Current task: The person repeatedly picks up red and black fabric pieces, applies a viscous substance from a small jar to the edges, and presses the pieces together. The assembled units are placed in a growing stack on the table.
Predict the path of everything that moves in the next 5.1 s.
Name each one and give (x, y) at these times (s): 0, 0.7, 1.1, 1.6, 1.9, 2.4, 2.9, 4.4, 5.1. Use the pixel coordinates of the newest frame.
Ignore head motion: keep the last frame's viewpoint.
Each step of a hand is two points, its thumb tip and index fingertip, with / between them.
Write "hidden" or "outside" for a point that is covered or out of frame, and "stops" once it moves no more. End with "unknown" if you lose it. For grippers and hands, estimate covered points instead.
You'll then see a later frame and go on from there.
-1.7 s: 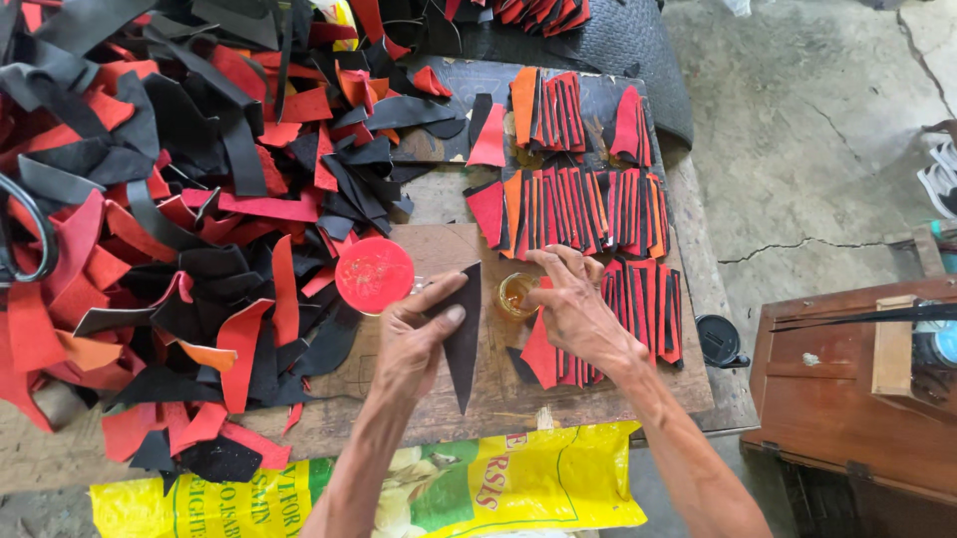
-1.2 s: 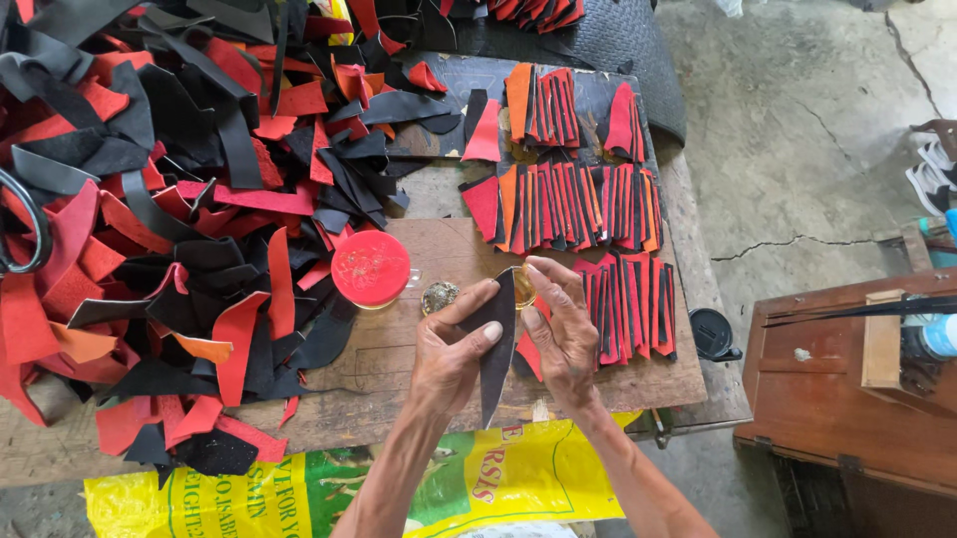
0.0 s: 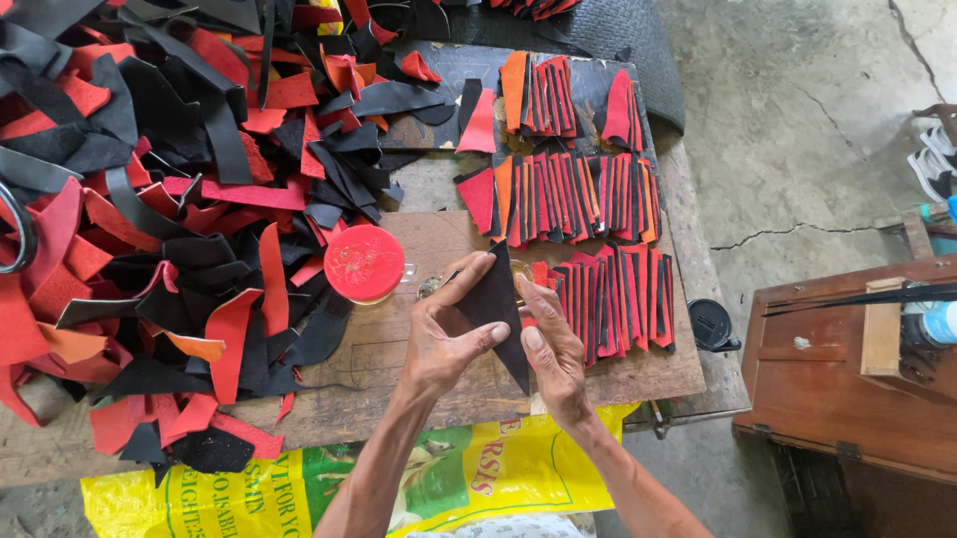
black triangular fabric piece: (495, 306) (475, 284) (485, 290) (469, 271) (464, 267) (479, 258) (512, 233) hidden (614, 94)
red tapered fabric piece: (480, 127) (480, 127) (480, 127) (480, 127) (480, 127) (480, 127) (480, 127) (480, 127) (492, 108)
left hand: (507, 331)/(490, 259) (491, 312)/(463, 240) (504, 326)/(482, 245) (494, 307)/(446, 222) (497, 300)/(443, 220) (512, 296)/(459, 218) (537, 269)/(486, 194) (612, 130)/(609, 110) (488, 133)/(467, 115)
right hand: (529, 330)/(525, 284) (531, 355)/(511, 314) (523, 339)/(514, 285) (519, 354)/(514, 311) (519, 352)/(522, 315) (541, 359)/(538, 313) (562, 330)/(565, 287) (601, 300)/(602, 275) (535, 307)/(525, 289)

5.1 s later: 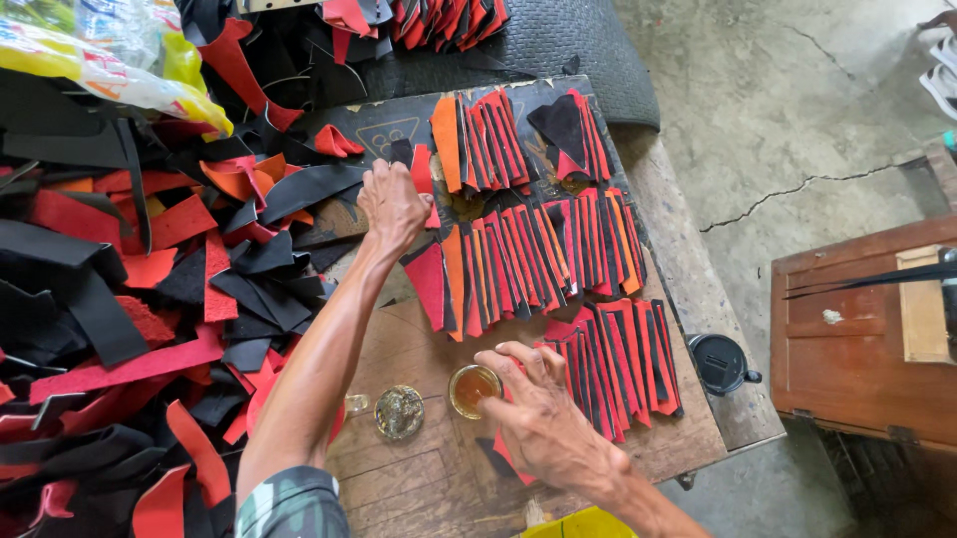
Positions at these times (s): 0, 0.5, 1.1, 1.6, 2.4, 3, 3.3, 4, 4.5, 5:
red tapered fabric piece: (423, 179) (421, 183) (412, 314) (506, 345) (621, 136) (592, 248) (525, 405) (487, 475) (487, 478) (488, 468)
left hand: (430, 196)/(402, 182) (410, 178)/(408, 175) (379, 304)/(410, 274) (480, 333)/(493, 316) (473, 410)/(473, 360) (502, 366)/(493, 343) (517, 404)/(526, 385) (499, 472)/(488, 405) stops
right hand: (503, 424)/(488, 406) (504, 415)/(494, 409) (510, 406)/(491, 399) (587, 373)/(611, 318) (631, 146)/(665, 118) (609, 248)/(620, 141) (535, 367)/(543, 243) (523, 430)/(520, 382) (527, 451)/(518, 394) (520, 465)/(514, 415)

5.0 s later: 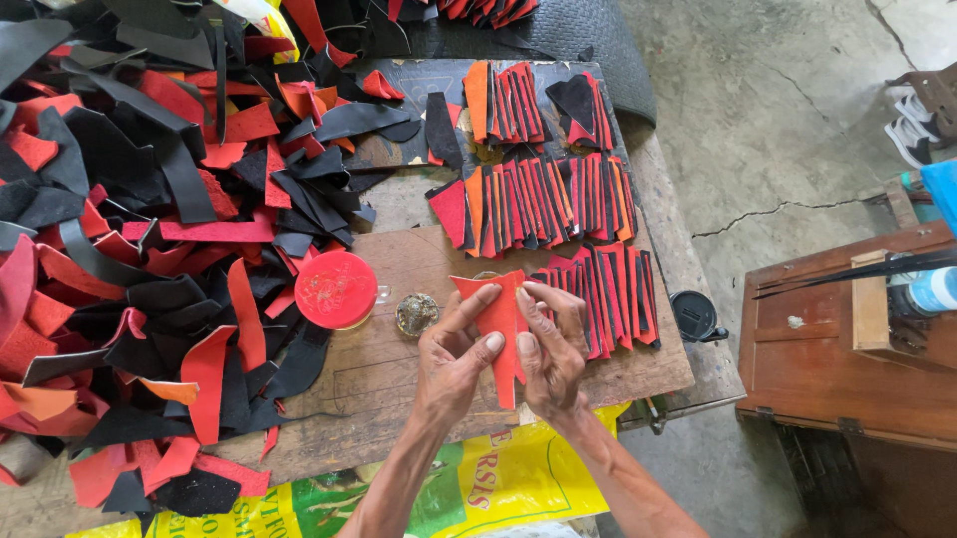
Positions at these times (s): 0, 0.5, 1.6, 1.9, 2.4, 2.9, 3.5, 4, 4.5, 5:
red tapered fabric piece: (501, 321) (502, 322) (480, 314) (454, 305) (408, 315) (397, 321) (414, 313) (416, 313) (412, 309) (411, 306)
left hand: (503, 340)/(497, 290) (505, 343)/(498, 291) (490, 332)/(475, 276) (465, 327)/(443, 275) (432, 363)/(409, 309) (424, 366)/(401, 309) (438, 373)/(413, 297) (443, 374)/(417, 297) (439, 369)/(413, 294) (438, 366)/(411, 291)
right hand: (525, 335)/(524, 293) (531, 331)/(528, 275) (515, 353)/(510, 301) (496, 384)/(484, 341) (517, 308)/(483, 290) (520, 301)/(495, 300) (469, 362)/(457, 322) (471, 374)/(449, 342) (476, 373)/(451, 361) (486, 372)/(456, 375)

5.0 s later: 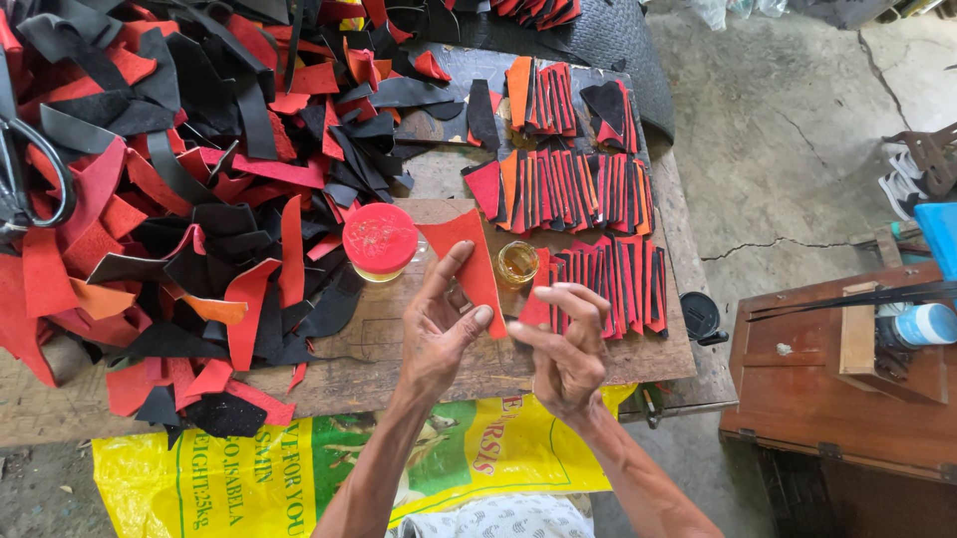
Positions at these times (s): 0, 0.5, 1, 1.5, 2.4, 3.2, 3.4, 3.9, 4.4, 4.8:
red tapered fabric piece: (470, 257) (466, 252) (474, 256) (474, 253) (475, 250) (486, 247) (487, 243) (580, 253) (613, 74) (610, 100)
left hand: (492, 312)/(468, 246) (487, 309)/(460, 240) (491, 316)/(473, 245) (496, 312)/(471, 241) (498, 305)/(466, 240) (510, 300)/(479, 234) (509, 294)/(480, 233) (554, 289)/(573, 251) (602, 105)/(610, 68) (601, 121)/(602, 94)
right hand: (536, 323)/(513, 318) (527, 340)/(506, 317) (524, 325)/(504, 294) (522, 332)/(507, 299) (543, 352)/(533, 320) (546, 363)/(528, 312) (551, 358)/(535, 319) (618, 260)/(621, 215) (647, 283)/(663, 247) (637, 293)/(662, 258)

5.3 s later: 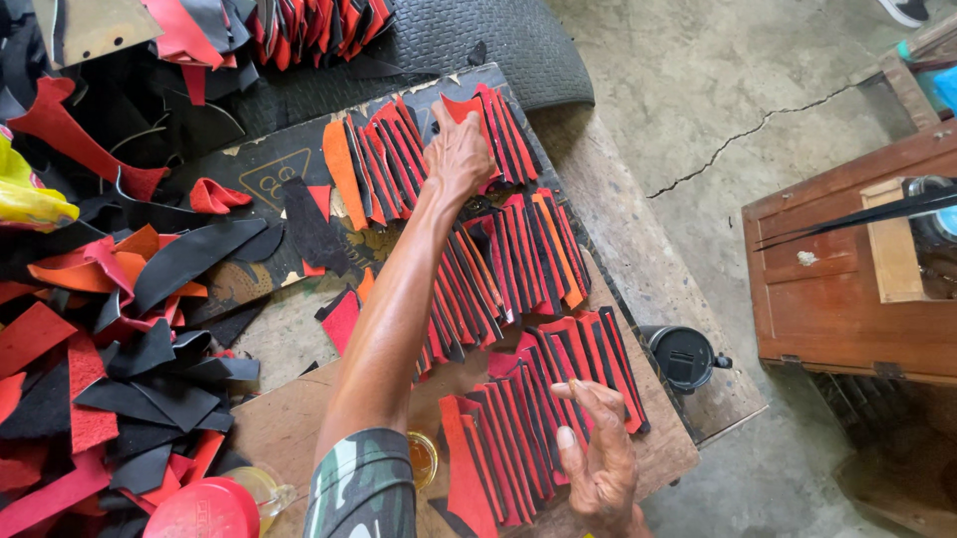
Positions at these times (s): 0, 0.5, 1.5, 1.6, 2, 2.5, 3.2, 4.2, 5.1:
red tapered fabric piece: (467, 115) (461, 137) stops
long black fabric piece: (314, 227) (314, 227) (278, 211) (256, 235) (297, 463) outside outside outside outside
left hand: (474, 155)/(471, 135) (473, 124)/(470, 92) (286, 243)/(271, 216) (260, 266)/(244, 238) (293, 507)/(271, 445) outside/(317, 525) outside outside outside
right hand: (562, 433)/(577, 386) (555, 441)/(568, 394) (446, 476)/(399, 476) (447, 489)/(403, 488) (444, 493)/(407, 492) (443, 479)/(412, 485) outside/(380, 517) outside outside

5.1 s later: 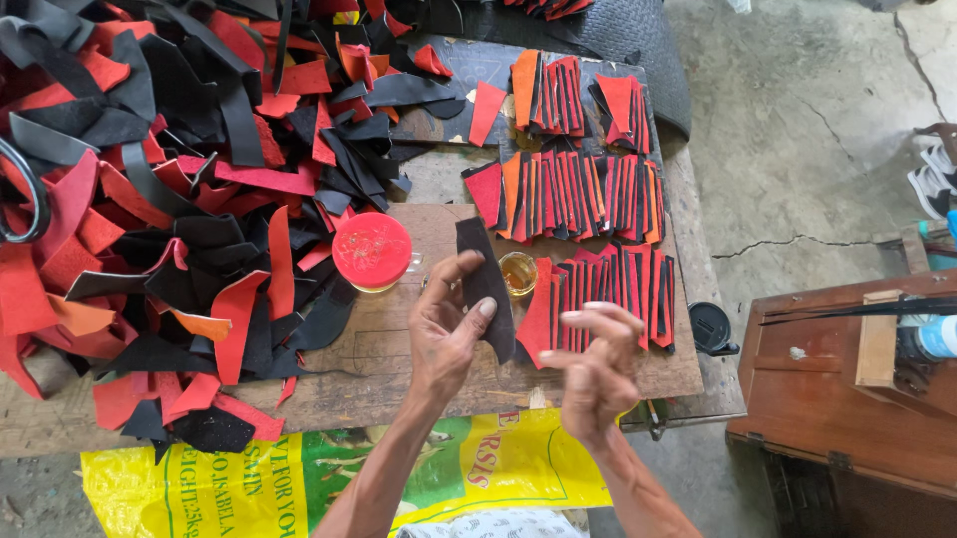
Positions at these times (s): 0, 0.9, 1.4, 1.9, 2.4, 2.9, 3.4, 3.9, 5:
long black fabric piece: (486, 287) (491, 278) (480, 276) (516, 321) (521, 317) (514, 304) (489, 274) (546, 176) hidden
left hand: (494, 307)/(477, 259) (513, 319)/(495, 257) (503, 311)/(480, 250) (511, 351)/(514, 294) (528, 340)/(524, 281) (526, 331)/(516, 268) (508, 307)/(485, 237) (529, 197)/(557, 145) (599, 106)/(600, 109)
right hand: (571, 355)/(545, 336) (534, 351)/(528, 306) (526, 352)/(520, 312) (567, 325)/(561, 272) (555, 326)/(550, 274) (553, 341)/(541, 295) (542, 371)/(532, 326) (640, 317)/(637, 278) (627, 299)/(628, 270)

